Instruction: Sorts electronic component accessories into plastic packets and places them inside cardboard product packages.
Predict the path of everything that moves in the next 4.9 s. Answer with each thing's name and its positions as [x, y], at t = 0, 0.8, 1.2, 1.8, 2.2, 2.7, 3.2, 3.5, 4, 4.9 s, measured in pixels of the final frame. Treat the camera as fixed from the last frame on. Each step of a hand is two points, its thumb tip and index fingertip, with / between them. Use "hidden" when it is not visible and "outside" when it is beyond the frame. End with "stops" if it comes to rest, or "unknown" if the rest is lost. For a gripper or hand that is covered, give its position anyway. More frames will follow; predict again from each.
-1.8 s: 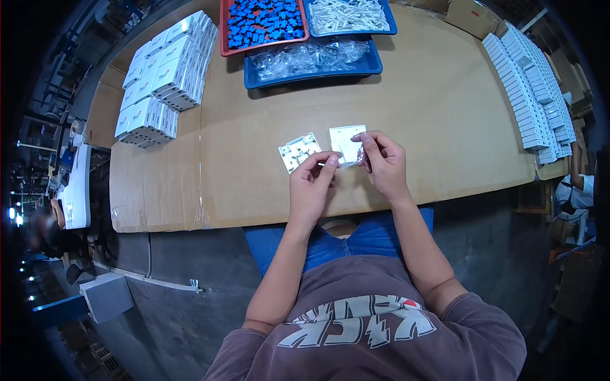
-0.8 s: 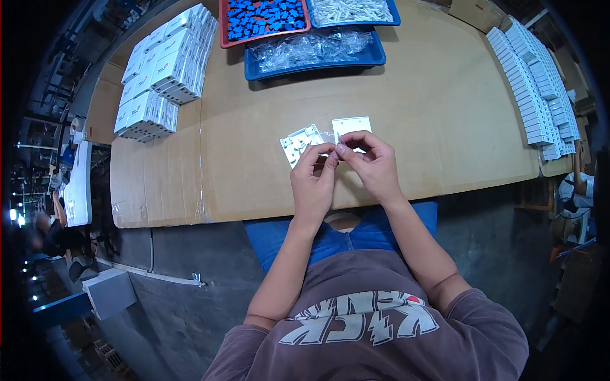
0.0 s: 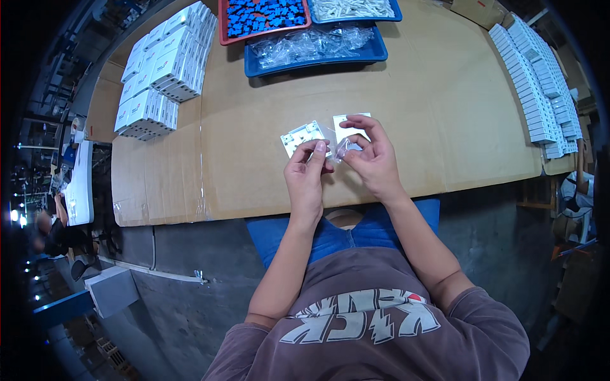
small clear plastic bag: [333, 145] [337, 158] [332, 166] [349, 182] [344, 186] [340, 185] [343, 190] [349, 186] [336, 146] [351, 110]
small metal screw: hidden hidden hidden hidden hidden hidden hidden hidden outside [358, 95]
left hand: [318, 144]/[325, 143] [347, 170]/[340, 136] [347, 172]/[340, 149] [349, 167]/[362, 166] [342, 170]/[359, 171] [332, 166]/[351, 175] [337, 175]/[355, 190] [341, 172]/[366, 183] [319, 132]/[342, 136] [343, 92]/[365, 105]
right hand: [347, 144]/[345, 130] [349, 153]/[338, 147] [352, 159]/[339, 153] [358, 161]/[348, 169] [348, 169]/[348, 181] [372, 40]/[366, 40] outside outside outside [370, 94]/[366, 89]

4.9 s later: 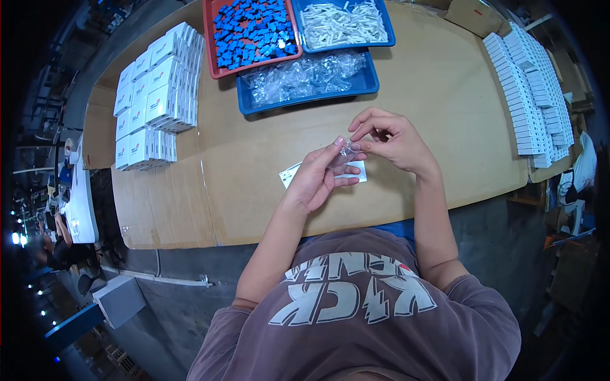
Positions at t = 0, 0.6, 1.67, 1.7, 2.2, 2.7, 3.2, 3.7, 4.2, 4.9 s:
small clear plastic bag: [343, 155] [333, 163] [324, 191] [323, 191] [319, 202] [318, 153] [322, 156] [322, 171] [321, 166] [324, 170]
white plastic wall plug: hidden hidden hidden hidden outside [346, 88] [325, 147] [318, 178] [319, 171] [320, 177]
left hand: [336, 139]/[356, 148] [328, 142]/[345, 147] [309, 175]/[333, 179] [309, 177]/[333, 181] [309, 190]/[332, 193] [302, 142]/[328, 141] [309, 145]/[333, 147] [315, 154]/[333, 160] [315, 150]/[334, 153] [312, 157]/[335, 159]
right hand: [360, 143]/[357, 137] [331, 144]/[331, 158] [350, 4]/[348, 1] [349, 5]/[348, 1] outside [350, 83]/[346, 79] [332, 142]/[329, 138] [327, 159]/[323, 167] [321, 154]/[316, 160] [352, 33]/[349, 31]

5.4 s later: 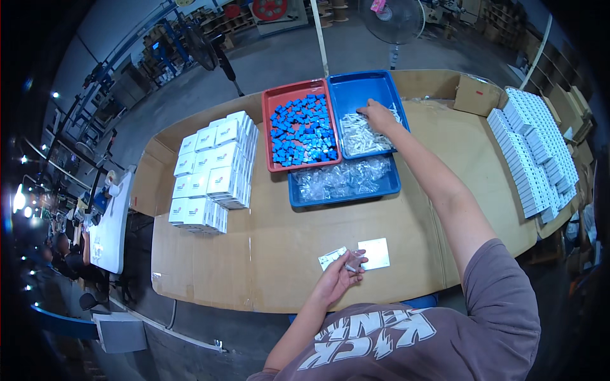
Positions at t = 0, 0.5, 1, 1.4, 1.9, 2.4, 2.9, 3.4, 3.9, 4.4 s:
small clear plastic bag: [354, 261] [359, 259] [351, 250] [346, 246] [350, 253] [350, 253] [353, 249] [354, 260] stops
white plastic wall plug: [350, 269] [355, 265] [349, 258] [344, 255] [349, 260] [349, 260] [351, 255] [351, 267] stops
small metal screw: hidden hidden [387, 170] [359, 228] [350, 246] hidden hidden hidden hidden hidden
left hand: [344, 252]/[362, 253] [351, 250]/[368, 250] [338, 244]/[356, 239] [333, 239]/[352, 236] [340, 244]/[356, 243] [343, 242]/[358, 242] [345, 242]/[359, 242] [347, 253]/[359, 252] [352, 257]/[363, 254] [348, 252]/[363, 250]
right hand: [368, 115]/[360, 111] [380, 113]/[377, 107] [390, 167]/[387, 163] [364, 224]/[361, 218] [352, 243]/[350, 243] [356, 244]/[353, 244] [355, 242]/[351, 249] [375, 178]/[373, 179] [388, 116]/[385, 112] [389, 93]/[387, 90]

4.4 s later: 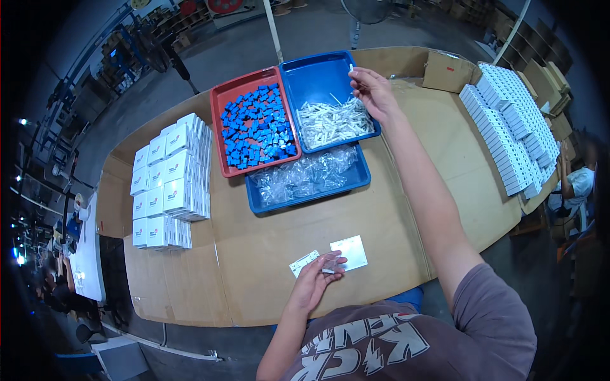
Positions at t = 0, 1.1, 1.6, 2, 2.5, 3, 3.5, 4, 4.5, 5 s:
small clear plastic bag: [333, 264] [319, 256] [322, 261] [317, 252] [324, 258] [328, 265] [327, 268] [332, 263] [332, 246] [332, 247]
white plastic wall plug: [352, 69] [324, 243] [324, 260] hidden hidden hidden hidden hidden hidden hidden
thin white plastic stick: hidden hidden hidden hidden hidden hidden hidden [366, 40] [340, 169] [337, 229]
left hand: [322, 256]/[338, 252] [306, 248]/[326, 244] [314, 249]/[329, 250] [310, 248]/[324, 240] [316, 246]/[331, 241] [320, 258]/[336, 253] [320, 260]/[337, 255] [321, 256]/[340, 254] [317, 239]/[336, 236] [317, 239]/[337, 237]
right hand: [353, 75]/[351, 71] [329, 239]/[330, 233] [328, 252]/[325, 251] [325, 250]/[316, 252] [329, 256]/[322, 259] [345, 110]/[344, 108] [340, 101]/[340, 101] [367, 54]/[359, 56] [353, 166]/[350, 165] [347, 217]/[345, 213]

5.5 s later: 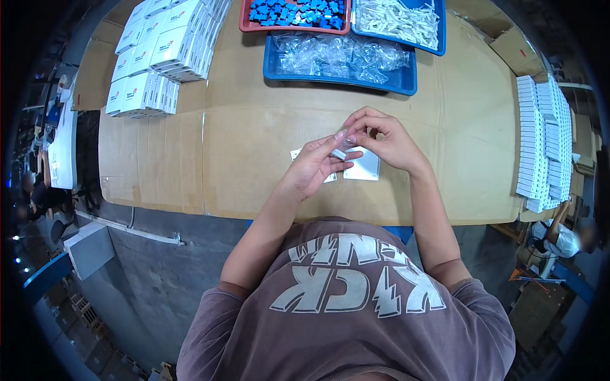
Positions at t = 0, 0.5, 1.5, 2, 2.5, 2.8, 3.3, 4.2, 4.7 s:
small clear plastic bag: [342, 146] [347, 143] [340, 137] [341, 137] [344, 136] [342, 134] [332, 138] [338, 134] [352, 142]
left hand: [337, 133]/[352, 138] [341, 139]/[355, 144] [331, 132]/[333, 126] [329, 129]/[332, 128] [334, 131]/[335, 127] [334, 129]/[334, 124] [327, 133]/[327, 127] [321, 124]/[339, 134] [330, 139]/[334, 131]
right hand: [352, 139]/[351, 135] [357, 143]/[362, 141] [352, 130]/[350, 125] [352, 131]/[351, 127] [354, 128]/[353, 124] [350, 129]/[348, 124] [339, 132]/[336, 127] [363, 133]/[354, 128] [369, 140]/[360, 134]

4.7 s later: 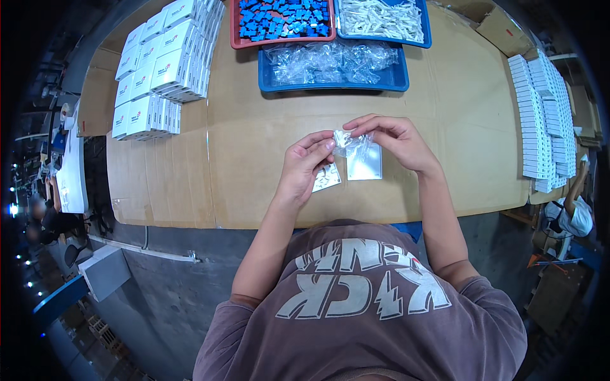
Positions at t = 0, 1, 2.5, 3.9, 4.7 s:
small clear plastic bag: [351, 144] [334, 149] [319, 146] [318, 156] [324, 166]
left hand: [329, 143]/[333, 135] [328, 153]/[329, 140] [301, 143]/[297, 137] [309, 161]/[312, 148] [310, 156]/[322, 157]
right hand: [367, 139]/[357, 134] [336, 155]/[327, 135] [332, 145]/[328, 131] [330, 150]/[322, 133] [332, 153]/[325, 151]

